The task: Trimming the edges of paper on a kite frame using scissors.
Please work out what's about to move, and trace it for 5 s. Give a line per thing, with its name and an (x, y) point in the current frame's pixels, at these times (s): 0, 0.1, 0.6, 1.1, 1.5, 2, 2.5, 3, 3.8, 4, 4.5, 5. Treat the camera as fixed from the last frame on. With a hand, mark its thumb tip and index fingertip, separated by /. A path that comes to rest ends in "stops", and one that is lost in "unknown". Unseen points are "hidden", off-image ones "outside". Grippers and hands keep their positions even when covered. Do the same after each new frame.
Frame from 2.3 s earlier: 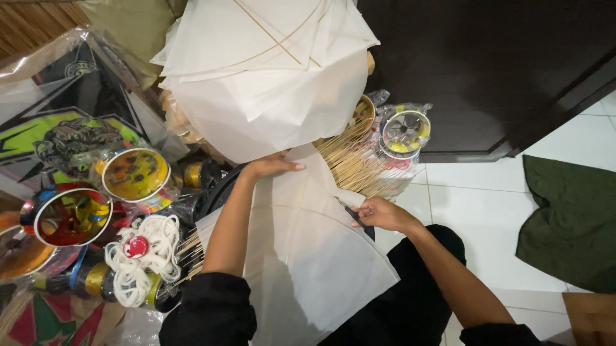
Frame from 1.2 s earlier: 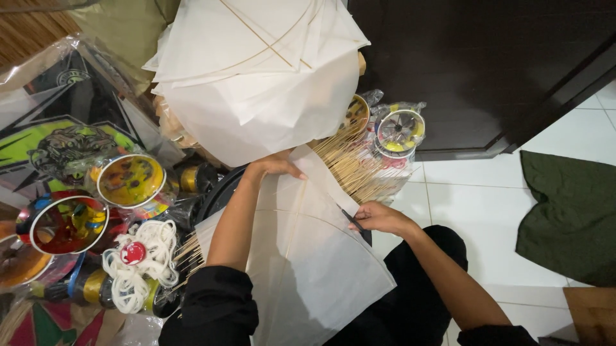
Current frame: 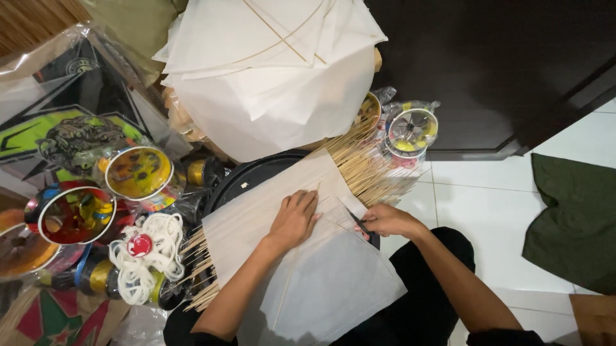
black and orange scissors: (361, 224) (361, 224) (363, 225) (360, 225) (361, 223) (360, 221) (357, 218) (357, 215) (370, 225) (374, 229) (373, 225) (371, 225)
white paper kite with bamboo frame: (298, 258) (298, 258) (298, 257) (297, 255) (299, 253) (299, 254) (298, 253) (299, 249) (306, 252) stops
left hand: (320, 215)/(318, 197) (321, 215)/(318, 196) (323, 198)/(328, 187) (361, 207)/(361, 203) (361, 200)/(362, 198) (362, 198)/(362, 197) (361, 198)/(361, 197) (356, 180)/(358, 164) (325, 182)/(324, 173) (330, 181)/(328, 174) (335, 181)/(333, 174) (345, 180)/(346, 156)
right hand: (359, 231)/(357, 227) (360, 231)/(358, 228) (363, 231)/(358, 227) (361, 230)/(354, 224) (362, 226)/(356, 221) (362, 224)/(359, 221) (359, 222)/(360, 222) (358, 219)/(362, 219) (371, 231)/(374, 230) stops

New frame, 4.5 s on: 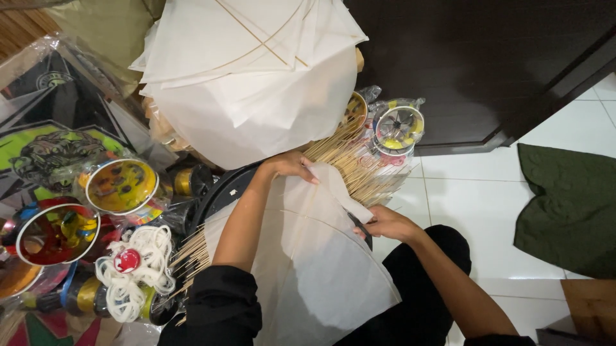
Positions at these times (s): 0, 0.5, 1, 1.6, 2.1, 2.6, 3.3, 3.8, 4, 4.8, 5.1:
black and orange scissors: (359, 224) (358, 224) (356, 221) (356, 221) (356, 218) (355, 216) (352, 214) (350, 210) (350, 209) (354, 208) (357, 211)
left hand: (319, 183)/(317, 175) (328, 180)/(328, 156) (357, 207)/(358, 202) (355, 201)/(357, 196) (356, 199)/(356, 194) (353, 196)/(354, 193) (352, 193)/(352, 190) (352, 191)/(351, 191) (353, 193)/(352, 189) (323, 163)/(313, 145) (319, 161)/(311, 153)
right hand: (356, 231)/(358, 235) (354, 231)/(362, 234) (355, 229)/(362, 234) (353, 227)/(364, 232) (354, 224)/(360, 227) (355, 220)/(359, 223) (349, 216)/(359, 222) (348, 213)/(358, 219) (345, 213)/(356, 218) (350, 215)/(355, 217) (353, 216)/(359, 219)

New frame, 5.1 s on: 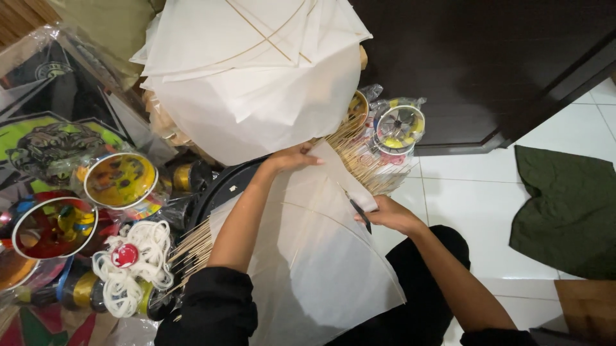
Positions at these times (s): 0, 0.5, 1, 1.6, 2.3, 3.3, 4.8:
black and orange scissors: (359, 210) (359, 211) (358, 210) (356, 207) (351, 205) (347, 202) (347, 201)
left hand: (322, 160)/(314, 152) (322, 168)/(318, 162) (322, 165)/(315, 165) (319, 163)/(313, 166) (318, 167)/(313, 169) stops
right hand: (355, 216)/(361, 219) (357, 220)/(362, 221) (355, 217)/(362, 221) (353, 215)/(357, 216) (349, 214)/(354, 213) (342, 208)/(350, 209) (344, 209)/(344, 205)

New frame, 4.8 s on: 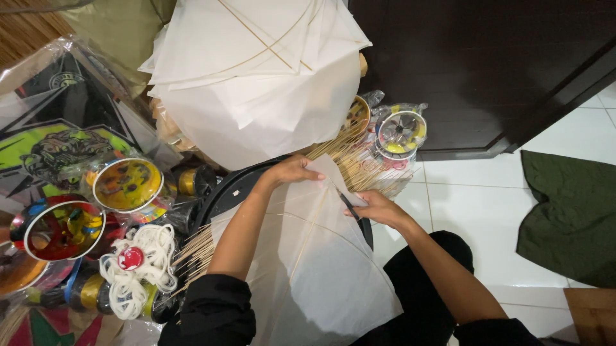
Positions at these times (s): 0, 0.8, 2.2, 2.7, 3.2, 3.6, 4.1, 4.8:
black and orange scissors: (349, 206) (345, 201) (341, 197) (338, 196) (337, 195) (336, 194) stops
left hand: (322, 176)/(317, 178) (319, 179)/(315, 179) (316, 181)/(314, 179) (316, 182)/(313, 182) (317, 185)/(316, 184) (318, 186)/(316, 185) (315, 187)/(313, 186) (314, 190)/(311, 188)
right hand: (346, 213)/(347, 210) (344, 211)/(344, 205) (340, 209)/(340, 202) (339, 208)/(344, 205) (336, 207)/(343, 204) (338, 203)/(344, 202) (336, 203)/(337, 198) (330, 204)/(332, 199)

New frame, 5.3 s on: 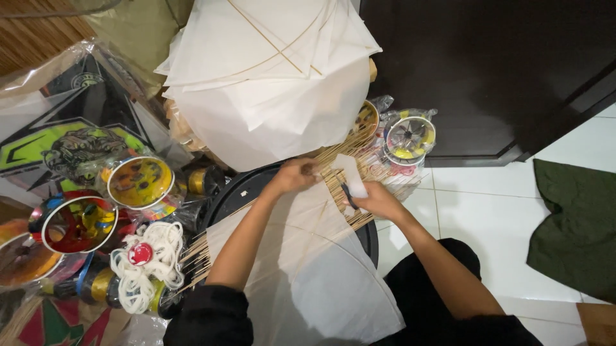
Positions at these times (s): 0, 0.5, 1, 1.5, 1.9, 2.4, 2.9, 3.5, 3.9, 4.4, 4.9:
black and orange scissors: (347, 194) (347, 229) (350, 197) (339, 185) (333, 181) stops
white paper kite with bamboo frame: (300, 266) (298, 278) stops
white paper strip: (351, 174) (333, 210) (244, 217) (262, 229) (276, 254) (277, 240) (276, 269) (274, 263) (278, 254) (275, 254) (269, 255)
left hand: (317, 181)/(319, 164) (331, 215)/(335, 204) (248, 213)/(245, 206) (265, 237)/(260, 227) (276, 242)/(273, 245) (286, 253)/(264, 229) (271, 254)/(268, 246) (264, 258)/(265, 248) (281, 265)/(274, 247) (270, 251)/(269, 246) (265, 244)/(262, 241)
right hand: (348, 205)/(351, 202) (347, 236)/(347, 228) (355, 206)/(359, 188) (348, 192)/(353, 172) (285, 247)/(268, 220) (274, 229)/(271, 223) (268, 256)/(267, 251) (276, 252)/(271, 247) (285, 241)/(286, 234) (273, 252)/(271, 243) (270, 257)/(266, 238)

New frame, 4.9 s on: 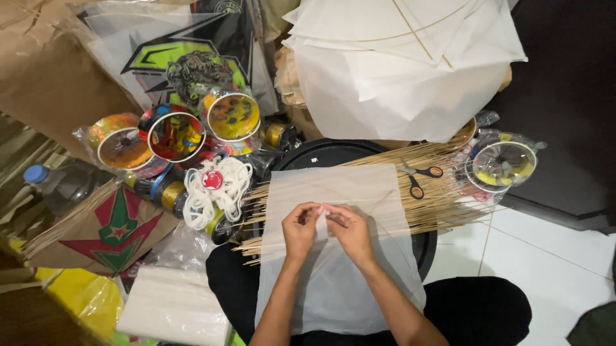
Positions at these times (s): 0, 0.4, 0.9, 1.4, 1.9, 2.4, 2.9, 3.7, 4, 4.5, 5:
white paper strip: (321, 221) (330, 216) (333, 216) (325, 213) (319, 214) (323, 211) (320, 209) (319, 160) (315, 161) (306, 162) (306, 138)
tiny white paper scrap: (314, 160) (314, 160) (314, 160) (314, 160) (314, 160) (314, 160) (314, 160) (314, 160) (314, 160) (303, 160) (304, 138)
left hand: (321, 211)/(320, 207) (329, 217)/(329, 211) (331, 219)/(332, 205) (323, 217)/(323, 213) (319, 216)/(318, 213) (315, 215)/(314, 210) (316, 214)/(313, 208) (306, 210)/(304, 199) (301, 210)/(301, 201) (297, 213)/(298, 206) (298, 214)/(299, 207)
right hand: (322, 223)/(324, 205) (332, 212)/(329, 206) (335, 210)/(336, 199) (327, 217)/(324, 209) (331, 206)/(322, 208) (321, 221)/(323, 199) (329, 214)/(321, 206) (320, 162)/(315, 157) (317, 159)/(315, 159) (310, 160)/(306, 161) (311, 136)/(306, 134)

